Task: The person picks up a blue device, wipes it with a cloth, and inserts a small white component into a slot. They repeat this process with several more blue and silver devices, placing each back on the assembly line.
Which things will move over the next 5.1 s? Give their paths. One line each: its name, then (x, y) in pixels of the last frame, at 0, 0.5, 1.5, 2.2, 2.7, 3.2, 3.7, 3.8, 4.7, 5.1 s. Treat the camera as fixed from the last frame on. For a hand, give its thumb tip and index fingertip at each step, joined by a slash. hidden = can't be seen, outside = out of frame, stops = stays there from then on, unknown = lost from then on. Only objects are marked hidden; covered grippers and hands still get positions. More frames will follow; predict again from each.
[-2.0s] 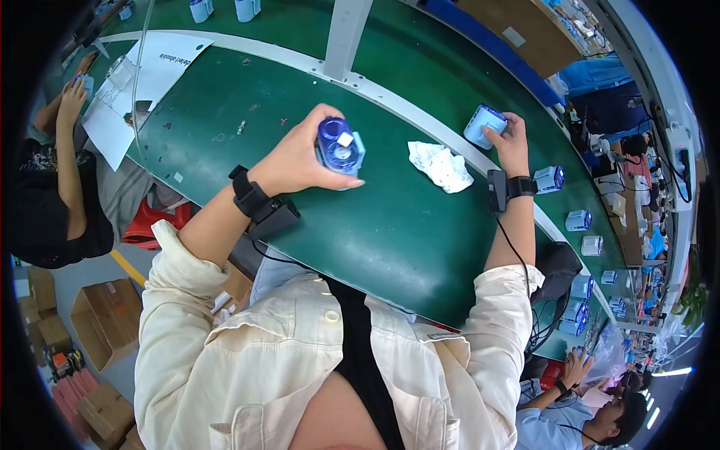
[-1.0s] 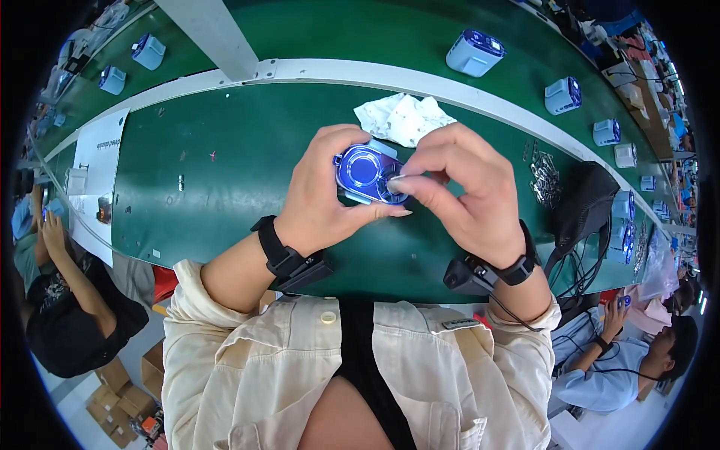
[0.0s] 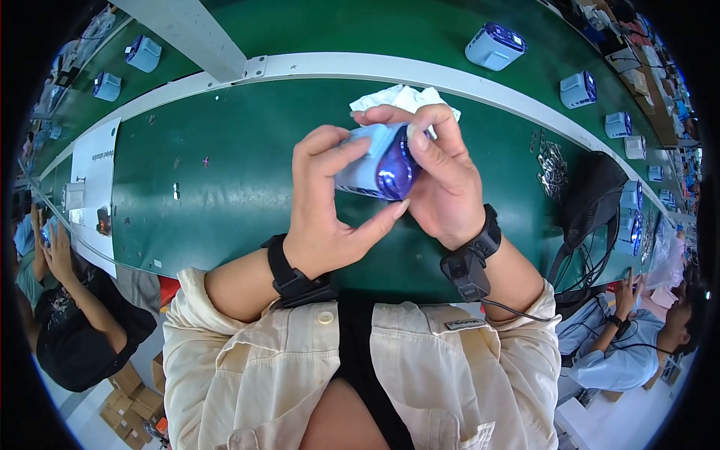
light blue device with purple top: (379, 162) (383, 208) (373, 198) (372, 191) (376, 190) (372, 184) (380, 207) (382, 206) (371, 197) (392, 209)
left hand: (391, 199)/(358, 137) (401, 229)/(400, 138) (398, 210)/(385, 137) (396, 206)/(383, 132) (395, 201)/(386, 132) (393, 202)/(384, 134) (401, 229)/(389, 150) (399, 231)/(386, 153) (393, 225)/(378, 150) (383, 192)/(372, 127)
right hand: (423, 129)/(415, 124) (407, 178)/(386, 177) (397, 186)/(397, 163) (407, 182)/(397, 158) (415, 186)/(405, 161) (407, 187)/(396, 162) (399, 174)/(363, 129) (382, 189)/(348, 143) (401, 169)/(343, 131) (400, 153)/(353, 107)

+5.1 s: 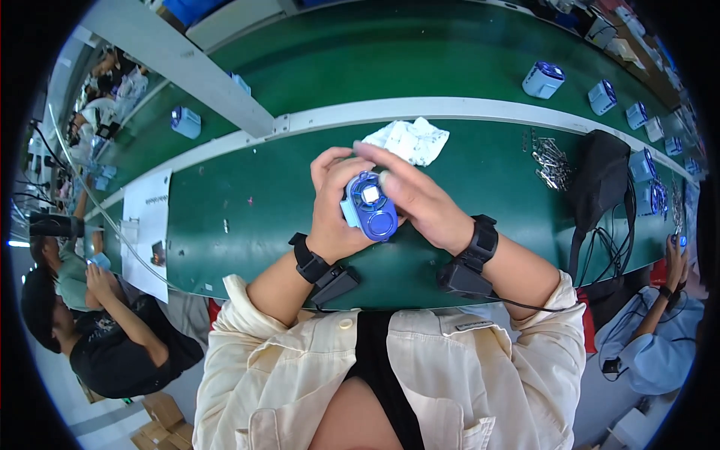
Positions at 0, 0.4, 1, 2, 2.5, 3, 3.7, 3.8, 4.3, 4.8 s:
light blue device with purple top: (370, 206) (395, 219) (480, 67) (459, 83) stops
light blue device with purple top: (240, 84) (240, 84) (240, 84) (240, 84) (271, 68) (321, 237) (379, 212) (379, 211) stops
left hand: (397, 217)/(370, 163) (370, 215)/(322, 150) (348, 161)/(300, 118) (333, 152)/(324, 145) (347, 154)/(330, 137) (357, 244)/(388, 165) (408, 225)/(380, 176) (407, 225)/(377, 176) (403, 213)/(373, 173) (397, 212)/(370, 172)
right hand: (387, 176)/(357, 151) (366, 151)/(350, 139) (473, 39)/(470, 50) (349, 75)/(348, 47) (276, 87)/(277, 50) (383, 256)/(316, 165) (406, 218)/(406, 203) (404, 216)/(405, 202) (405, 194)/(404, 184) (407, 195)/(397, 179)

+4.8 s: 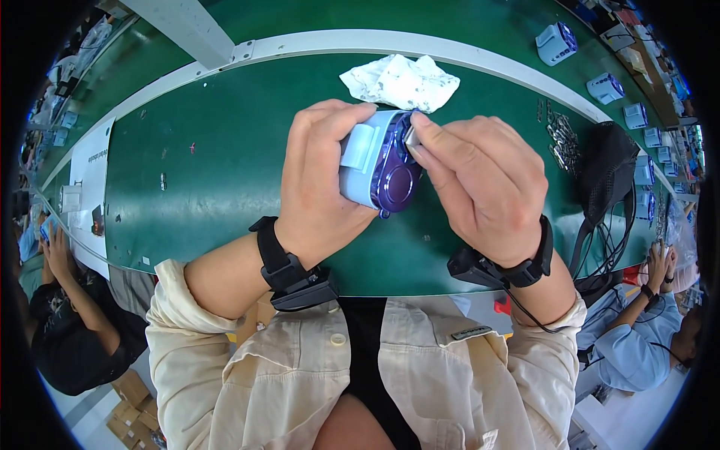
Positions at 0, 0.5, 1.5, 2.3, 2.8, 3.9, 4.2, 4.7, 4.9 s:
light blue device with purple top: (381, 161) (380, 154) (391, 212) (388, 202) (387, 206) (384, 192) (381, 190) (382, 207) (386, 206)
left hand: (397, 171)/(374, 108) (383, 172)/(374, 109) (415, 238)/(413, 145) (416, 230)/(403, 141) (416, 239)/(402, 146) (409, 215)/(395, 140) (410, 218)/(399, 137) (413, 247)/(408, 154) (415, 246)/(407, 154)
right hand: (425, 149)/(420, 123) (412, 166)/(406, 130) (385, 211)/(350, 159) (406, 180)/(365, 149) (422, 196)/(377, 151) (414, 185)/(414, 162) (412, 180)/(413, 157) (428, 178)/(400, 126) (410, 193)/(377, 125)

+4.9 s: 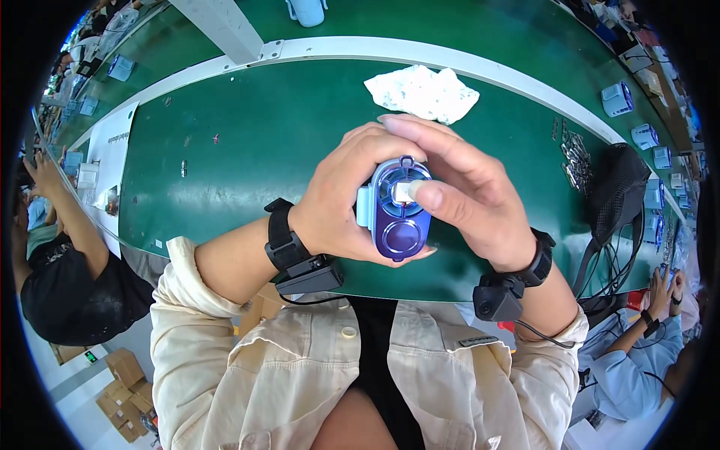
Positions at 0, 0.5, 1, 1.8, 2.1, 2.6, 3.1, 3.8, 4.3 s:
light blue device with purple top: (396, 208) (410, 189) (485, 25) (500, 19) stops
light blue device with purple top: (307, 10) (307, 10) (307, 10) (365, 86) (387, 162) (385, 176) (384, 179) (379, 175) (381, 169)
left hand: (421, 250)/(419, 160) (422, 230)/(419, 133) (429, 164)/(359, 75) (418, 126)/(310, 47) (425, 216)/(381, 70) (400, 188)/(388, 113) (408, 196)/(385, 119) (396, 185)/(378, 119) (392, 172)/(375, 112)
right hand: (420, 197)/(393, 130) (409, 179)/(388, 114) outside/(490, 7) (400, 100)/(370, 17) (424, 209)/(417, 83) (398, 201)/(421, 164) (422, 162)/(420, 156) (411, 160)/(415, 138) (429, 160)/(426, 127)

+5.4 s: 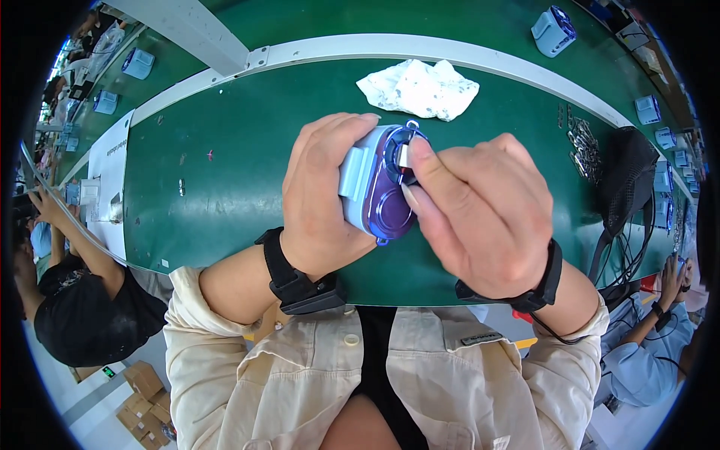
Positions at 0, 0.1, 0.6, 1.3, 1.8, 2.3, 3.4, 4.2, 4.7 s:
light blue device with purple top: (380, 182) (383, 175) (385, 190) (407, 217) (406, 207) (393, 184) (402, 186) (395, 191) (397, 196)
left hand: (405, 184)/(372, 119) (404, 183)/(372, 115) (415, 196)/(384, 129) (423, 224)/(414, 149) (428, 216)/(407, 151) (415, 188)/(384, 132) (414, 197)/(399, 136) (417, 209)/(396, 140) (423, 232)/(400, 144)
right hand: (419, 189)/(419, 154) (422, 184)/(418, 149) (415, 153)/(375, 118) (411, 197)/(349, 135) (404, 188)/(347, 128) (409, 187)/(409, 151) (426, 178)/(417, 136) (389, 170)/(355, 114) (394, 182)/(362, 115)

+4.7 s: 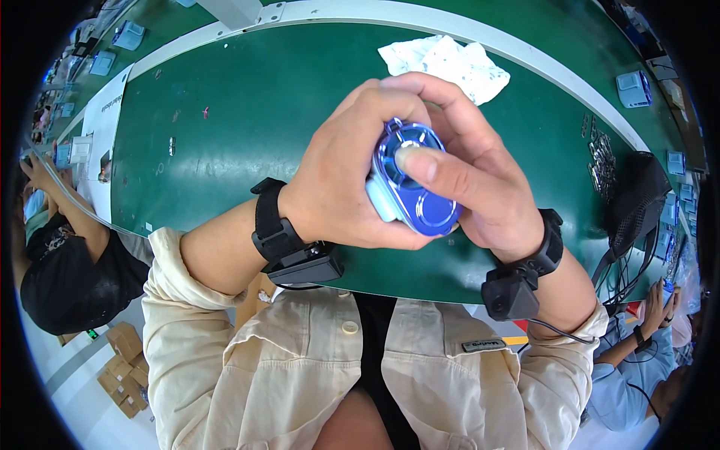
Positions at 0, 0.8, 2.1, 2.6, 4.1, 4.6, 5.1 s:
light blue device with purple top: (412, 180) (426, 184) (425, 151) (553, 17) (588, 22) stops
left hand: (432, 222)/(425, 123) (434, 217)/(445, 134) (431, 195)/(421, 91) (434, 176)/(398, 62) (417, 121)/(385, 64) (400, 97)/(351, 55) (392, 89)/(349, 51)
right hand: (416, 165)/(383, 83) (421, 175)/(405, 85) (383, 210)/(411, 80) (538, 5)/(567, 10) (358, 11)/outside outside outside

